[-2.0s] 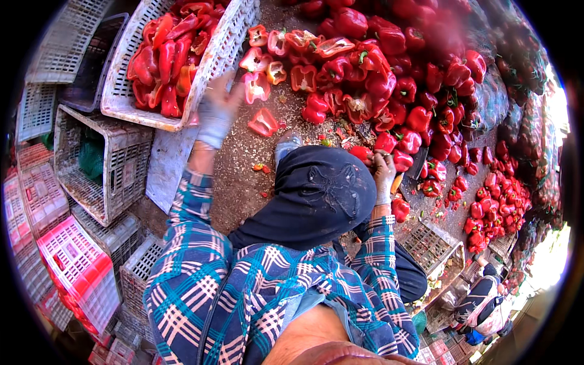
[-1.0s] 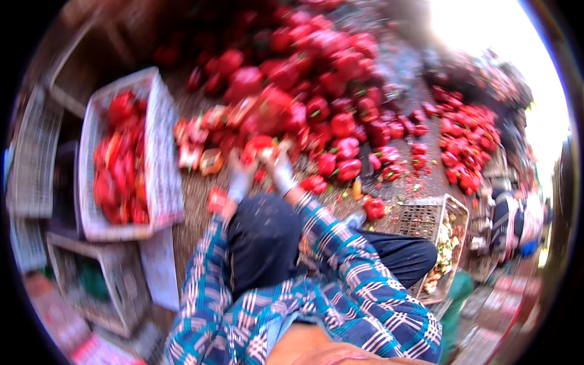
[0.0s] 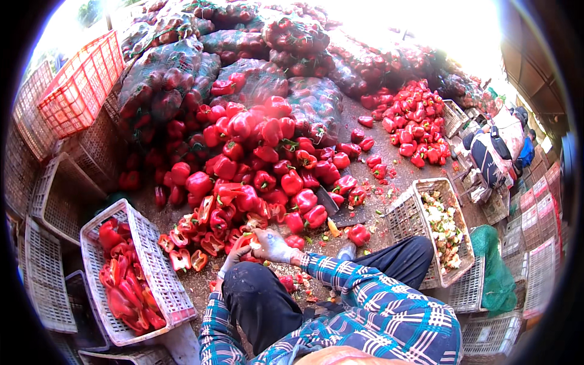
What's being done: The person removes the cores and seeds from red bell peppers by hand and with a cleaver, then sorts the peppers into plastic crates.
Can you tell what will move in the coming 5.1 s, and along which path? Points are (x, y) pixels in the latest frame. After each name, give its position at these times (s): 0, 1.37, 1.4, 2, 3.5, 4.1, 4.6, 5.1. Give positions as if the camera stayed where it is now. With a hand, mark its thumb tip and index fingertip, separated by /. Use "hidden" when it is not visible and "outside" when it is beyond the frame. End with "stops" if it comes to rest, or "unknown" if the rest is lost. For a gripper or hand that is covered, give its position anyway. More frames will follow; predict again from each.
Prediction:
red pepper half: (246, 243) (252, 242) (254, 244) (163, 243) (224, 249) (124, 301) (152, 314) (152, 314)
red pepper piece: (214, 286) (214, 286) (214, 286) (214, 286) (214, 286) (214, 286) (214, 286) (228, 293)
left hand: (248, 247)/(252, 238) (252, 249)/(250, 232) (252, 251)/(250, 234) (158, 248)/(144, 238) (218, 253)/(218, 235) (129, 294)/(116, 290) (218, 293)/(211, 285) (221, 294)/(216, 289)
right hand: (254, 249)/(252, 227) (256, 235)/(256, 210) (257, 238)/(256, 211) (339, 185)/(338, 182) (249, 246)/(248, 251) (274, 245)/(272, 243) (274, 264)/(273, 259) (279, 274)/(278, 267)

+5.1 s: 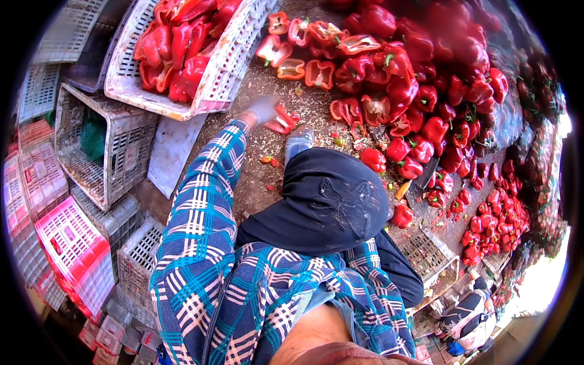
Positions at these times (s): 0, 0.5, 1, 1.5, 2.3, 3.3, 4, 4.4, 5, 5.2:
red pepper piece: (280, 120) (186, 38) hidden hidden hidden hidden hidden hidden hidden hidden
small orange-red pepper half: (291, 69) (291, 69) (292, 69) outside outside stops
red pepper half with stem: (274, 50) (274, 50) (274, 50) (274, 50) (284, 52) (334, 99) (464, 162) (431, 191) (393, 194) (388, 190)
left hand: (275, 113)/(275, 105) (195, 48)/(168, 31) (288, 79)/(287, 74) outside (282, 47)/(276, 35) (331, 97)/(328, 85) (473, 171)/(471, 150) (427, 212)/(430, 186) (395, 206)/(401, 185) (388, 197)/(394, 180)
right hand: (341, 166)/(346, 158) (336, 163)/(342, 156) (333, 168)/(338, 162) (332, 163)/(336, 157) (336, 170)/(337, 165) (347, 118)/(357, 109) (477, 180)/(494, 169) (426, 196)/(448, 190) (400, 199)/(403, 193) (397, 197)/(398, 193)

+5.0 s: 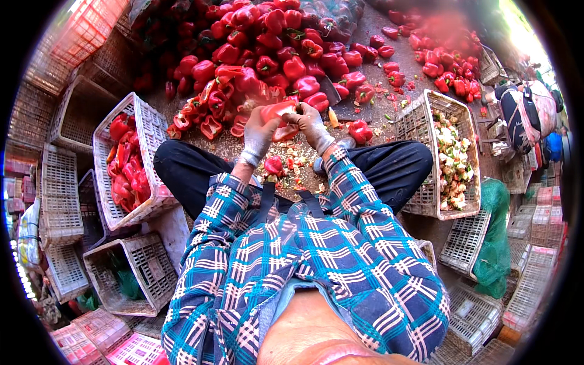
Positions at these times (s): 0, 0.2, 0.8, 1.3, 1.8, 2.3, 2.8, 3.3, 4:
red pepper half with stem: (278, 119) (279, 121) (252, 123) (244, 148) (250, 147) (107, 128) hidden hidden hidden
red pepper half with seedy core: (249, 106) (249, 106) (249, 106) (249, 106) (249, 109) (250, 112) (239, 112) (250, 113) (255, 126)
left hand: (277, 119)/(270, 109) (277, 123)/(270, 114) (248, 121)/(246, 118) (237, 147)/(237, 153) (244, 146)/(244, 147) (108, 132)/(119, 136) (239, 103)/(240, 96) (246, 96)/(248, 97) (251, 106)/(254, 110)
right hand: (285, 115)/(288, 112) (288, 117)/(288, 115) (346, 89)/(351, 89) (326, 104)/(332, 95) (245, 113)/(237, 109) (249, 111)/(249, 107) (246, 112)/(243, 96) (252, 114)/(249, 94) (259, 128)/(260, 113)

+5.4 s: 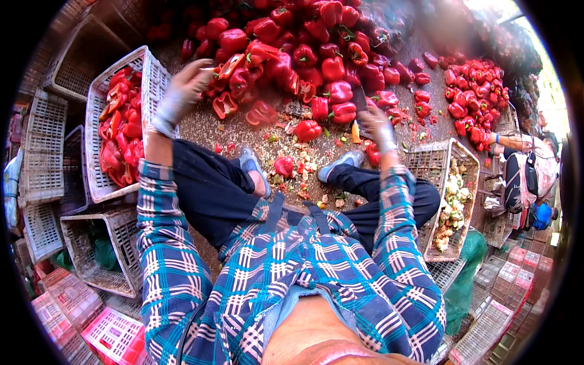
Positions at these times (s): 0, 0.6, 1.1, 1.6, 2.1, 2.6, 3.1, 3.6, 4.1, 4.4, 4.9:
red pepper half: hidden (314, 93) (314, 100) (271, 101) (259, 112) (265, 135) (259, 125) (242, 114) (240, 125) (248, 123) (258, 113)
small red pepper piece: hidden hidden (294, 91) (294, 91) (294, 91) (294, 91) (294, 99) (249, 101) hidden hidden hidden
cut red pepper piece: hidden hidden hidden hidden hidden hidden hidden hidden (269, 112) (286, 106) (274, 108)
left hand: (210, 71)/(211, 64) (270, 90)/(273, 81) (266, 100)/(266, 92) (258, 93)/(263, 92) (253, 96)/(264, 95) (271, 121)/(268, 118) (257, 113)/(257, 112) (242, 104)/(247, 103) (239, 118)/(237, 115) (248, 117)/(246, 113) (265, 113)/(263, 105)
right hand: (360, 112)/(362, 109) (314, 95)/(320, 88) (321, 95)/(325, 96) (285, 98)/(283, 98) (267, 112)/(268, 99) (286, 116)/(288, 116) (292, 99)/(305, 95) (247, 109)/(251, 109) (269, 115)/(275, 102) (285, 104)/(291, 103) (270, 109)/(276, 112)

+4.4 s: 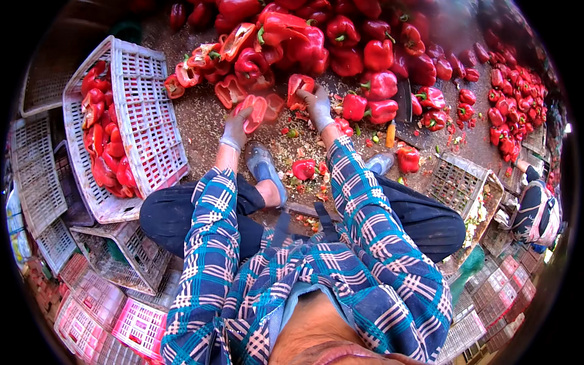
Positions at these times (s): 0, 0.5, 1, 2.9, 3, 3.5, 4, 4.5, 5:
cut red pepper piece: (299, 90) (285, 98) hidden hidden hidden hidden hidden hidden hidden
small crimson pepper: (304, 169) hidden hidden (314, 124) (322, 124) (314, 138) (315, 134) (334, 141) (315, 146)
left hand: (252, 107)/(250, 99) (273, 111)/(271, 96) (87, 158)/(69, 150) (312, 125)/(316, 116) (314, 126)/(317, 113) (310, 132)/(317, 123) (319, 136)/(319, 129) (317, 138)/(329, 147) (303, 122)/(329, 128)
right hand: (298, 89)/(306, 86) (280, 102)/(287, 102) (140, 163)/(138, 120) (331, 115)/(326, 110) (343, 111)/(333, 107) (316, 148)/(345, 121) (342, 124)/(351, 112) (351, 108)/(345, 96) (324, 169)/(323, 150)

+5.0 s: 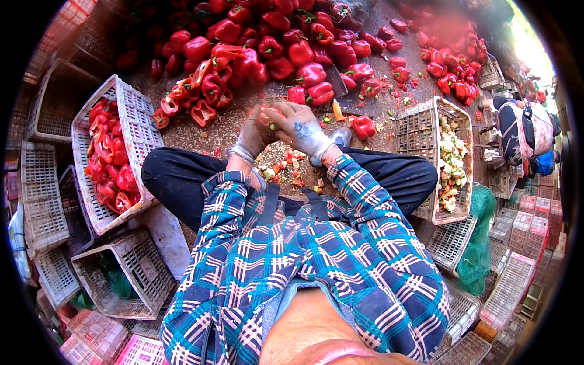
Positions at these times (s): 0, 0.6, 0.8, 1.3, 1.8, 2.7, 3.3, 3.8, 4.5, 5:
small crimson pepper: (266, 116) (269, 109) (264, 105) (261, 106) (268, 115) (267, 119) (266, 119) (249, 118) (250, 126) (73, 188)
torn red pepper chunk: hidden hidden (274, 157) (274, 157) (274, 157) (274, 157) (274, 157) (274, 157) (268, 156) (115, 144)
left hand: (255, 104)/(277, 107) (270, 114)/(276, 110) (264, 112)/(270, 105) (269, 110)/(269, 108) (272, 120)/(273, 111) (273, 122)/(274, 118) (274, 127)/(275, 119) (255, 119)/(255, 115) (257, 127)/(258, 124) (86, 184)/(84, 179)
right hand: (278, 130)/(269, 110) (280, 99)/(279, 99) (283, 92)/(274, 93) (276, 100)/(274, 107) (283, 106)/(283, 108) (278, 111)/(283, 114) (278, 125)/(279, 118) (350, 93)/(349, 93) (268, 164)/(271, 153) (122, 136)/(127, 115)

